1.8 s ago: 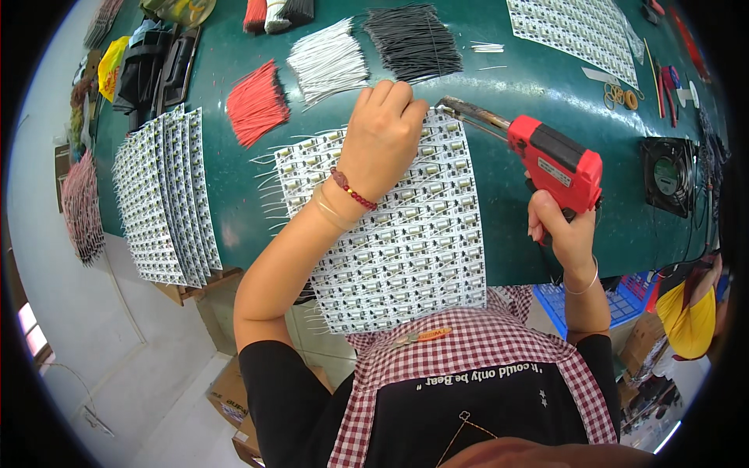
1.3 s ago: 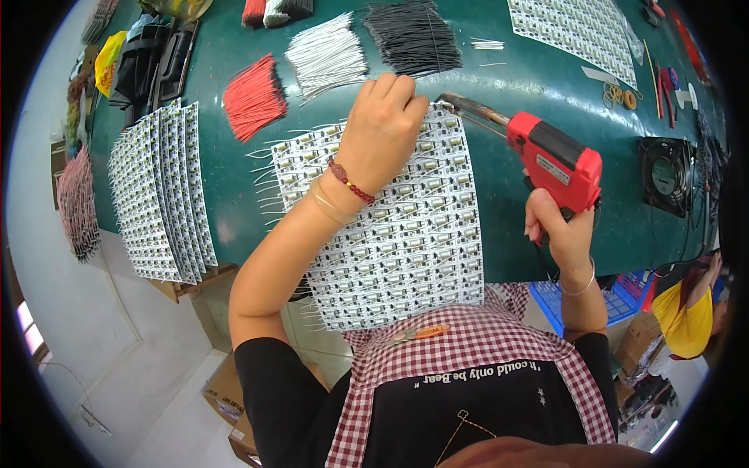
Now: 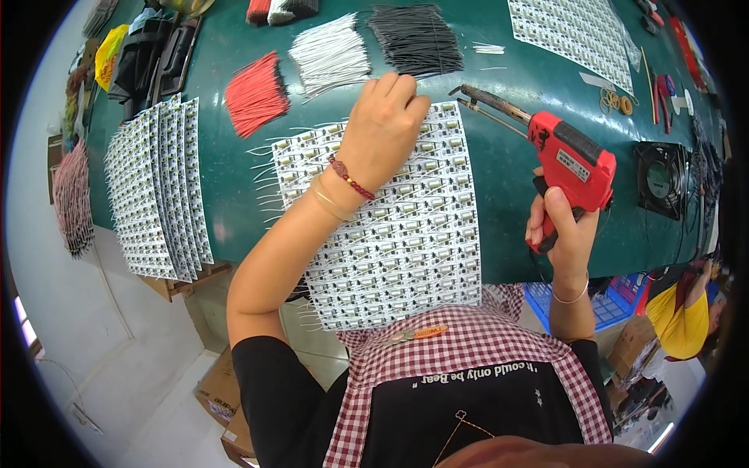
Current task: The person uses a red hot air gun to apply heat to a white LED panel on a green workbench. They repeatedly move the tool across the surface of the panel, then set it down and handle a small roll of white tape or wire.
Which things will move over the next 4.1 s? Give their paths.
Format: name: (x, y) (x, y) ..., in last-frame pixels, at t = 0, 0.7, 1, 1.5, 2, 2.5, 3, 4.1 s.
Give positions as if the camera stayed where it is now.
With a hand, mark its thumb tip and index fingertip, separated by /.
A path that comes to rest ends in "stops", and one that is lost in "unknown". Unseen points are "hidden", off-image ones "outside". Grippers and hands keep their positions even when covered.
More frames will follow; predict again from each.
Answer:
red soldering gun: (571, 163) (624, 197) (643, 213) (649, 246) (647, 241) (655, 207) (665, 269) (646, 326)
white circuit panel with soldered wires: (384, 220) (379, 204) (377, 206) (317, 295) (119, 169) (152, 167) (125, 179) (125, 179)
white circuit panel without wires: (573, 32) (573, 32) (573, 32) (573, 32) (573, 32) (573, 32) (573, 32) outside
left hand: (412, 112)/(422, 106) (433, 274)/(452, 224) (432, 299)/(455, 269) (291, 388)/(283, 386) (125, 240)/(117, 223) (153, 254)/(129, 235) (489, 33)/(485, 4) outside
right hand: (548, 187)/(539, 171) (610, 211)/(595, 191) (628, 226)/(612, 204) (635, 255)/(625, 233) (635, 253)/(624, 230) (640, 223)/(625, 205) (655, 277)/(649, 255) (639, 328)/(643, 307)

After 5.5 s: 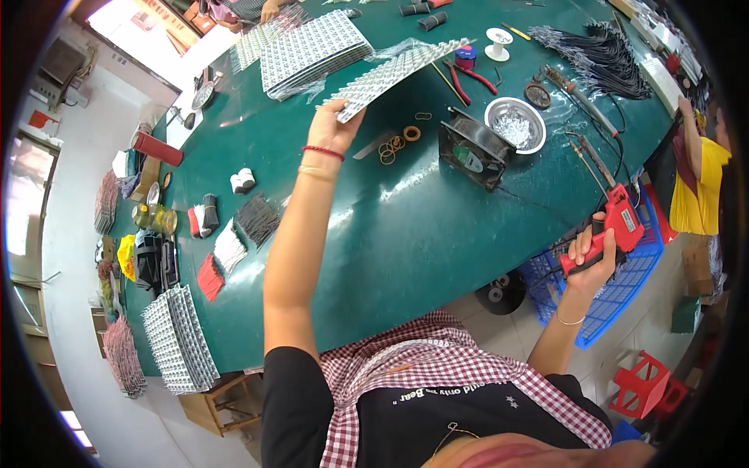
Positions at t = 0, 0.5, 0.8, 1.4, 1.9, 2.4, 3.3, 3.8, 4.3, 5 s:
red soldering gun: (623, 219) (633, 231) (633, 222) (574, 251) (525, 257) (507, 247) (579, 131) (573, 132) stops
white circuit panel without wires: (392, 73) (395, 32) (387, 57) (356, 276) (356, 253) (348, 273) stops
banded bundle of short white wires: (238, 184) (238, 184) (238, 184) (238, 184) (238, 184) (238, 184) (219, 187) (324, 220) (318, 254) (324, 267)
left hand: (347, 97)/(354, 92) (355, 59)/(359, 50) (306, 113)/(321, 95) (288, 272)/(300, 237) (384, 342)/(384, 312) (317, 324)/(333, 287) (208, 182)/(225, 171) (322, 222)/(348, 205) (314, 244)/(348, 235) (325, 255)/(350, 250)
right hand: (614, 231)/(599, 213) (623, 241)/(609, 224) (623, 234)/(608, 217) (567, 256)/(546, 242) (527, 262)/(508, 249) (526, 256)/(495, 248) (591, 123)/(576, 126) (526, 152)/(528, 148) (348, 270)/(330, 231) (349, 281)/(335, 247)

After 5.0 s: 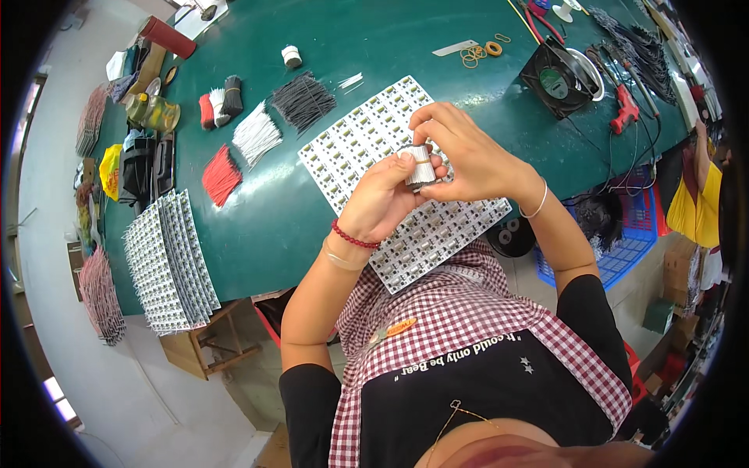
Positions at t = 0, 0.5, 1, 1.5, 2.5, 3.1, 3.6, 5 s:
banded bundle of short white wires: (418, 165) (393, 142) (381, 140) (376, 141) (385, 158) (390, 159) (367, 127) (351, 121)
left hand: (410, 152)/(434, 151) (380, 131)/(404, 124) (389, 135)/(396, 122) (386, 141)/(380, 123) (402, 160)/(407, 141) (401, 167)/(404, 141) (382, 138)/(368, 119) (364, 129)/(352, 108)
right hand: (429, 187)/(425, 143) (416, 162)/(422, 119) (410, 151)/(407, 136) (406, 158)/(400, 136) (413, 176)/(392, 130) (415, 180)/(396, 133) (385, 139)/(393, 136) (366, 124)/(376, 131)

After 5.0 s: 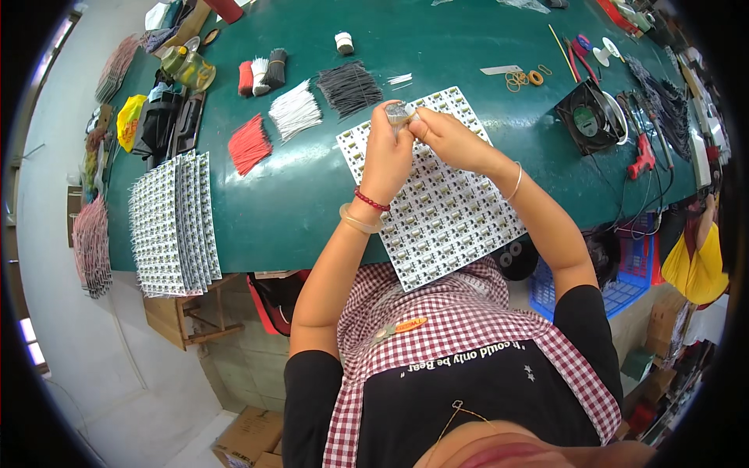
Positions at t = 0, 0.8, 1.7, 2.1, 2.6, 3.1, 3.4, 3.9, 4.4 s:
banded bundle of short white wires: (399, 116) (379, 108) (367, 129) (370, 135) (372, 142) (370, 136) stops
loose bunch of short white wires: hidden (413, 127) (406, 74) (411, 76) (409, 84) (401, 90) (399, 90) (407, 82) (403, 84)
left hand: (407, 126)/(399, 104) (393, 116)/(389, 100) (380, 138)/(376, 121) (387, 142)/(384, 128) (387, 147)/(387, 132) (384, 143)/(385, 129) (385, 141)/(387, 127) stops
right hand: (412, 122)/(418, 131) (415, 139)/(430, 142) (411, 69)/(413, 77) (441, 77)/(421, 61) (428, 92)/(392, 72) (409, 95)/(402, 82) (409, 95)/(400, 80) (414, 87)/(406, 77) (409, 93)/(405, 80)

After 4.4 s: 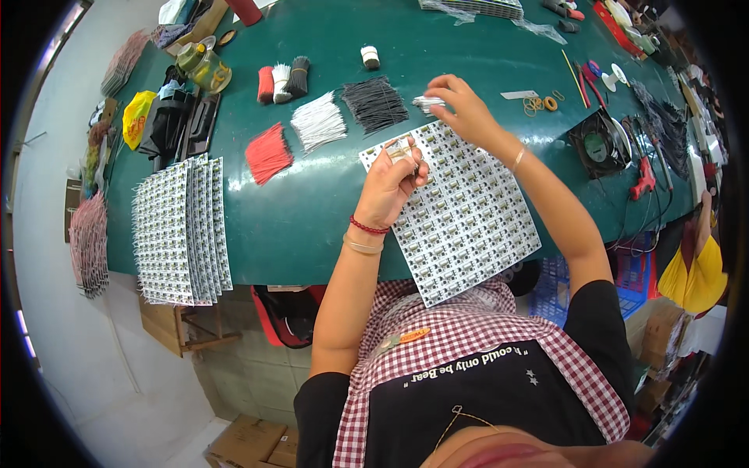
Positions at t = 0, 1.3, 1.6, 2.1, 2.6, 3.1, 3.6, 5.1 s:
banded bundle of short white wires: (399, 150) (401, 153) (397, 154) (393, 156) (382, 154) (395, 157) (411, 161) (416, 164)
left hand: (412, 156)/(415, 143) (392, 146)/(403, 136) (389, 146)/(397, 137) (411, 151)/(407, 146) (396, 149)/(391, 143) (415, 155)/(407, 149) (433, 164)/(426, 154) (402, 149)/(423, 139)
right hand: (432, 113)/(429, 99) (415, 157)/(421, 152) (417, 159)/(421, 158) (425, 162)/(433, 164) (425, 171)/(427, 179) (427, 163)/(428, 164) (446, 165)/(431, 151) (437, 168)/(427, 125)

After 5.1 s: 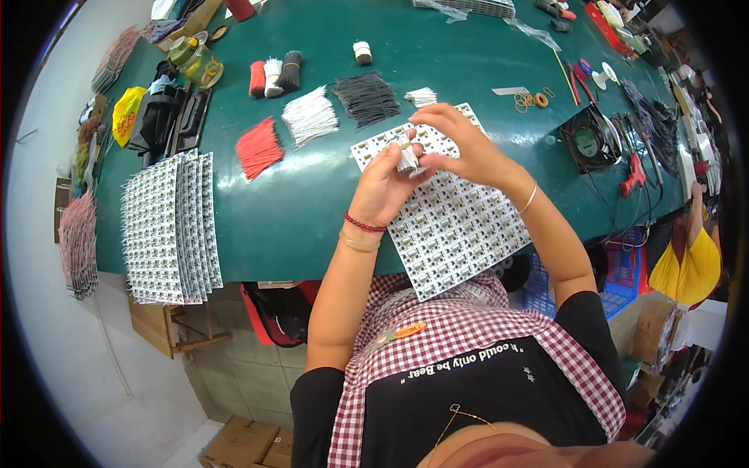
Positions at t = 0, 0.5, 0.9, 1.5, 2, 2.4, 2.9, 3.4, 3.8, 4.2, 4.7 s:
banded bundle of short white wires: (407, 157) (410, 156) (410, 157) (401, 151) (411, 158) (418, 164) (414, 163) (431, 177) (441, 195) stops
left hand: (393, 142)/(414, 132) (396, 143)/(419, 135) (393, 143)/(414, 132) (384, 136)/(405, 131) (406, 153)/(418, 143) (418, 154)/(428, 150) (418, 159)/(424, 149) (429, 163)/(446, 163) (440, 181)/(459, 177) (426, 180)/(455, 179) (422, 182)/(456, 186)
right hand: (427, 161)/(418, 117) (427, 181)/(430, 149) (430, 170)/(437, 168) (446, 106)/(449, 103) (436, 106)/(423, 80) (438, 108)/(443, 104) (437, 106)/(440, 104) (435, 200)/(419, 150) (445, 215)/(429, 172) (443, 221)/(429, 171) (440, 221)/(426, 171)

